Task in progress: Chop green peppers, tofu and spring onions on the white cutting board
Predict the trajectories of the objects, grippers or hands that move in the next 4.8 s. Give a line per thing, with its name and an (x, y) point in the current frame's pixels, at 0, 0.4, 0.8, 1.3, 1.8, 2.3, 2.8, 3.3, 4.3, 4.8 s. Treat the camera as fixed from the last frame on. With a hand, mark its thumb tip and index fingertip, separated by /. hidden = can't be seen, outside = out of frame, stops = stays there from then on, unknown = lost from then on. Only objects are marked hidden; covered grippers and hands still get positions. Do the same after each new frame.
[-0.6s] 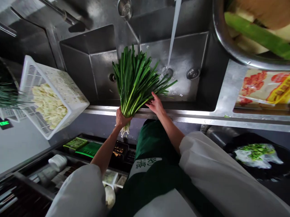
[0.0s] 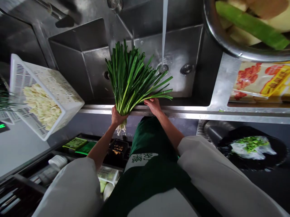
bunch of spring onions: (130, 84) (129, 84) (129, 83) (129, 83) (129, 83) (128, 83) (128, 83) (128, 82) (127, 85) (139, 78)
left hand: (127, 115)/(118, 104) (127, 115)/(118, 105) (127, 115)/(118, 105) (127, 115)/(118, 105) (127, 115)/(118, 105) (127, 115)/(118, 105) (127, 116)/(118, 105) (127, 115)/(119, 105) (128, 115)/(118, 104) (137, 110)/(128, 97)
right hand: (143, 99)/(148, 99) (143, 98)/(147, 98) (141, 98)/(144, 98) (139, 101)/(141, 98) (139, 103)/(139, 99) (139, 102)/(142, 102) (138, 105)/(141, 104) (139, 106)/(139, 103) (132, 89)/(131, 89) (148, 78)/(142, 81)

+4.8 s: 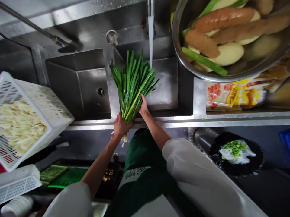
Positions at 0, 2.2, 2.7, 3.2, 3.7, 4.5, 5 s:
bunch of spring onions: (133, 93) (168, 147) outside outside hidden hidden hidden
left hand: (131, 123)/(122, 110) (169, 152)/(166, 144) outside outside unknown

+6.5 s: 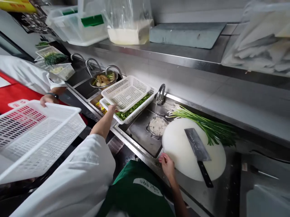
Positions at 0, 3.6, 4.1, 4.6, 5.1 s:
bunch of spring onions: (200, 122) (200, 122) (200, 122) (202, 122) (206, 120)
left hand: (118, 104)/(116, 104) (117, 105)/(114, 105) (145, 118)/(146, 118) (183, 116)/(192, 110) (190, 113)/(193, 109)
right hand: (161, 156)/(160, 155) (160, 152)/(158, 152) (200, 169)/(204, 165) stops

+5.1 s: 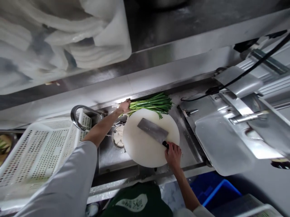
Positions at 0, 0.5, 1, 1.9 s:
bunch of spring onions: (146, 104) (148, 101) (163, 105) (144, 145)
left hand: (131, 110)/(131, 104) (129, 105)/(129, 98) (137, 118)/(136, 108) (104, 191)/(117, 182)

